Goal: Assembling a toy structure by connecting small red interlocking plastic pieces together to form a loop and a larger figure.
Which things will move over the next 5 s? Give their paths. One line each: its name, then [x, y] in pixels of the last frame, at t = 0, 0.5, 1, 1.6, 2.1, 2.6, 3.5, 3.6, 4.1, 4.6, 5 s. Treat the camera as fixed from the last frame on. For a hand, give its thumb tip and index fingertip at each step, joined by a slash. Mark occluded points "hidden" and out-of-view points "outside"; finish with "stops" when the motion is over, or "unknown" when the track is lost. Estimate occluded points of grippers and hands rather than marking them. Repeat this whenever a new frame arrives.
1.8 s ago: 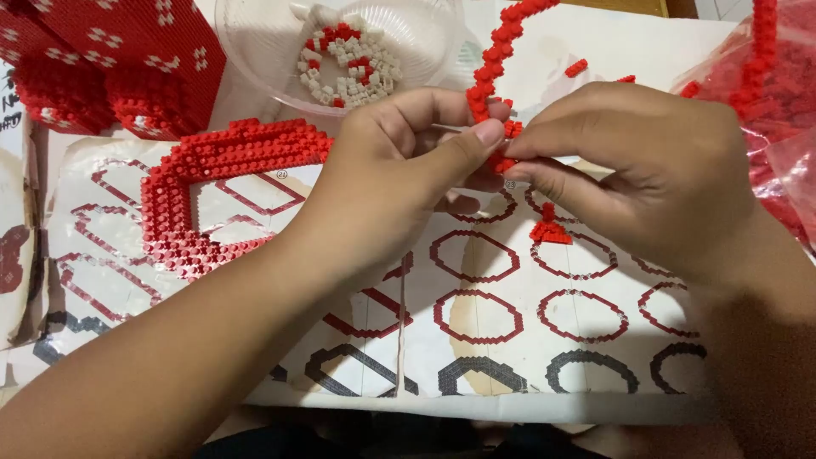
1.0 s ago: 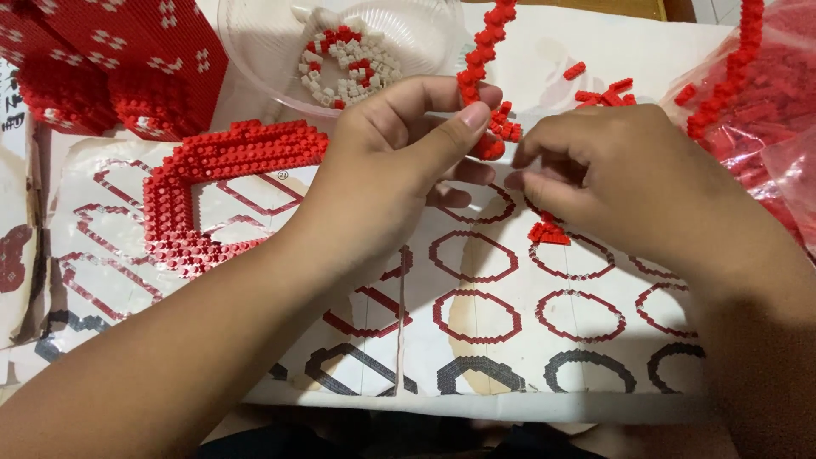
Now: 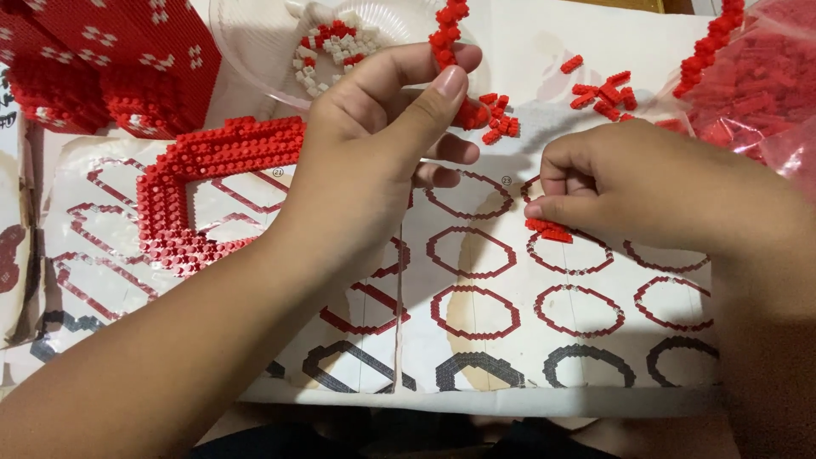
large open loop of red bricks: [446, 28] [450, 31] [452, 31] [454, 30] [457, 28] [454, 26] [457, 27] [458, 28] [460, 28] [461, 28] [465, 32]
small red brick: [540, 206] [538, 205] [527, 174] [518, 128] [507, 131] stops
left hand: [455, 78]/[470, 60] [456, 80]/[471, 63] [461, 85]/[474, 72] [466, 86]/[468, 86] [466, 95]/[465, 83] [467, 95]/[468, 82] [469, 94]/[469, 81] [469, 95]/[469, 82] [471, 98]/[474, 82] [470, 96]/[474, 80] [475, 103]/[479, 86]
right hand: [538, 210]/[582, 216] [553, 202]/[553, 199] [535, 188]/[525, 180] [507, 151]/[533, 111] [497, 157]/[527, 124] [497, 159]/[525, 130] [500, 152]/[529, 126] stops

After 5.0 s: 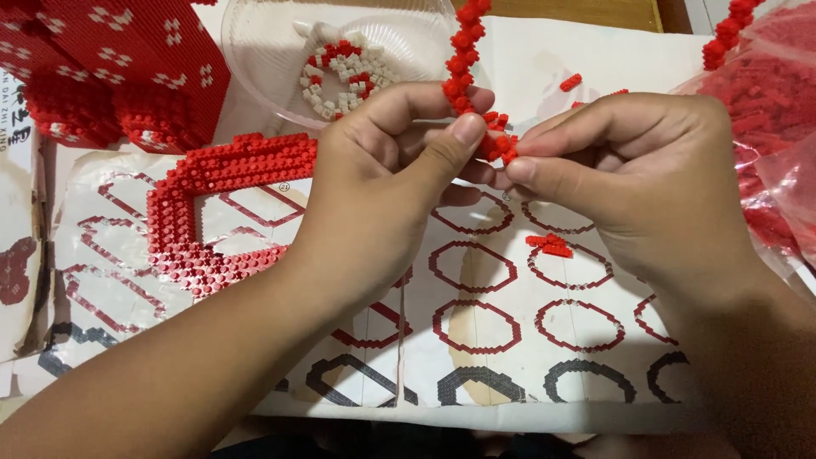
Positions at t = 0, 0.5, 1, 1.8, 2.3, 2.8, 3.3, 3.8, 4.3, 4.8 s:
large open loop of red bricks: [463, 60] [469, 67] [470, 67] [468, 27] [456, 21] [453, 30] outside [444, 6] stops
small red brick: [535, 241] [535, 241] [535, 241] [535, 241] [529, 238] [512, 197] [540, 136] [514, 146] [514, 141] [513, 139]
left hand: [473, 127]/[477, 109] [477, 132]/[476, 121] [479, 130]/[479, 126] [471, 114]/[481, 104] [455, 104]/[462, 98] [469, 122]/[470, 95] [452, 99]/[448, 80] [465, 108]/[464, 79] stops
right hand: [504, 172]/[525, 153] [502, 170]/[524, 154] [504, 170]/[513, 145] [516, 210]/[506, 142] [534, 253]/[551, 251] [513, 209]/[509, 190] [536, 149]/[532, 108] [519, 162]/[521, 127] [519, 154]/[518, 126] [517, 153]/[516, 125]

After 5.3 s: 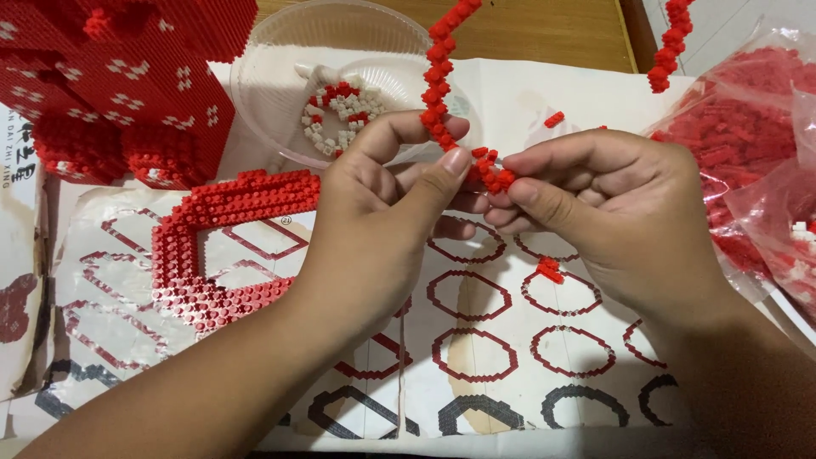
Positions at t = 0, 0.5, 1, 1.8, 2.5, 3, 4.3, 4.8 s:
large open loop of red bricks: [439, 69] [438, 70] [443, 74] [452, 70] [458, 77] [444, 56] [456, 78] [457, 79]
small red brick: [505, 179] [504, 181] [501, 183] [512, 196] [502, 202] [507, 184] [503, 199] [502, 200]
right hand: [507, 190]/[510, 169] [508, 191]/[508, 171] [505, 194]/[511, 172] [499, 221]/[508, 170] [492, 220]/[506, 188] [518, 197]/[521, 184] [504, 211]/[500, 223] [499, 214]/[494, 230]

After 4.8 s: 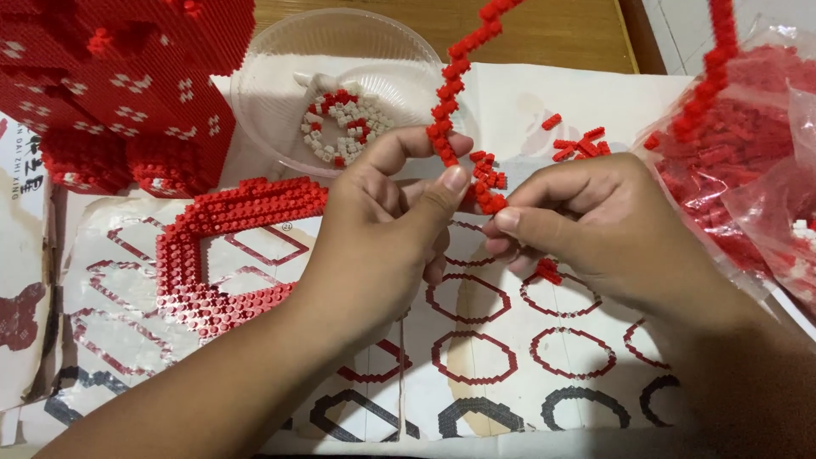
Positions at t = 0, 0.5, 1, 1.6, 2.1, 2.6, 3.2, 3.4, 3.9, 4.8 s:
large open loop of red bricks: [450, 87] [440, 81] [432, 87] [421, 86] [430, 92] [447, 100] [454, 104] [454, 104] [455, 103] [417, 82]
small red brick: [547, 265] [544, 267] [542, 257] [527, 232] hidden hidden hidden hidden hidden [517, 216]
left hand: [463, 174]/[457, 155] [451, 162]/[453, 145] [440, 157]/[452, 133] [437, 152]/[442, 131] [445, 159]/[451, 132] [456, 170]/[463, 138] [461, 170]/[469, 142] [461, 171]/[470, 141] [459, 171]/[468, 141] [448, 164]/[444, 125]
right hand: [495, 218]/[491, 234] [550, 290]/[552, 273] [547, 270]/[536, 259] [527, 257]/[525, 224] [485, 333]/[450, 327] [487, 347]/[446, 357] [475, 355]/[441, 357] [469, 357]/[440, 362] [468, 362]/[443, 365] [518, 236]/[512, 202]

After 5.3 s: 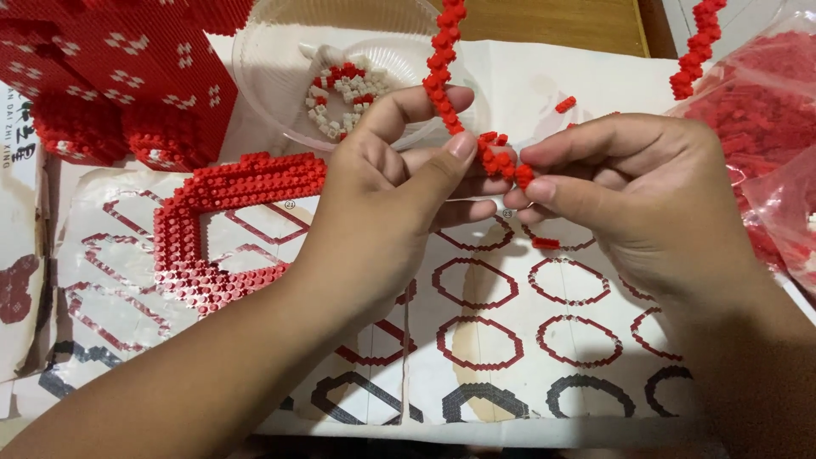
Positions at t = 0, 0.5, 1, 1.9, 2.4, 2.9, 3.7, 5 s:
large open loop of red bricks: [441, 56] [454, 40] [462, 45] [480, 53] [474, 53] [465, 62] [468, 77] [408, 6]
small red brick: [524, 176] [520, 175] [520, 180] [517, 188] [516, 188] [517, 191] [519, 187] hidden
left hand: [473, 142]/[461, 108] [477, 144]/[474, 104] [477, 152]/[472, 110] [485, 159]/[488, 119] [481, 159]/[488, 120] [475, 148]/[482, 102] [487, 157]/[497, 132] [438, 107]/[451, 102]
right hand: [521, 187]/[527, 158] [521, 188]/[524, 161] [520, 196]/[523, 167] [510, 206]/[529, 190] [514, 206]/[531, 189] [535, 188]/[511, 140] [502, 204]/[510, 162] [552, 281]/[553, 246]

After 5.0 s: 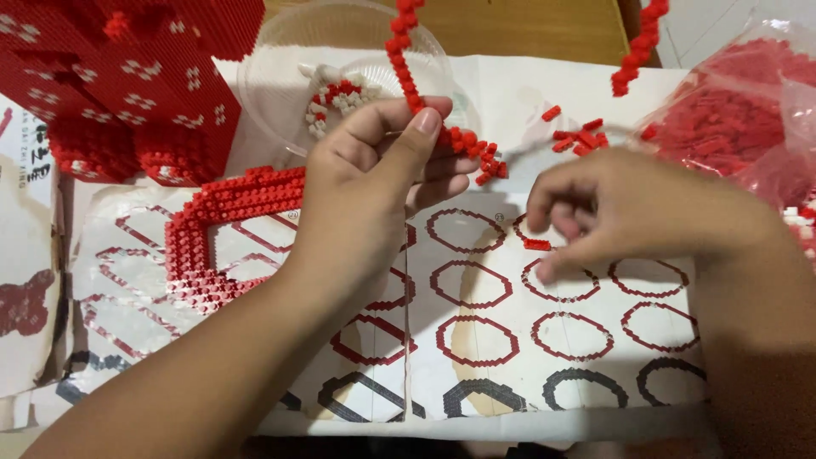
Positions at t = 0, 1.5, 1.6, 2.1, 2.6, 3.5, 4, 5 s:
large open loop of red bricks: [400, 33] outside outside outside outside outside outside [414, 34]
left hand: [431, 121]/[442, 116] [461, 134]/[490, 128] [463, 131]/[492, 120] [475, 147]/[505, 132] [454, 133]/[483, 116] [440, 130]/[456, 126] [444, 132]/[465, 125] [436, 127]/[449, 119]
right hand: [545, 280]/[544, 247] [434, 83]/[437, 78] [430, 87]/[395, 79] [327, 84]/[321, 86] [435, 87]/[406, 92] [516, 217]/[508, 217] [505, 218]/[530, 219] [515, 208]/[502, 214]

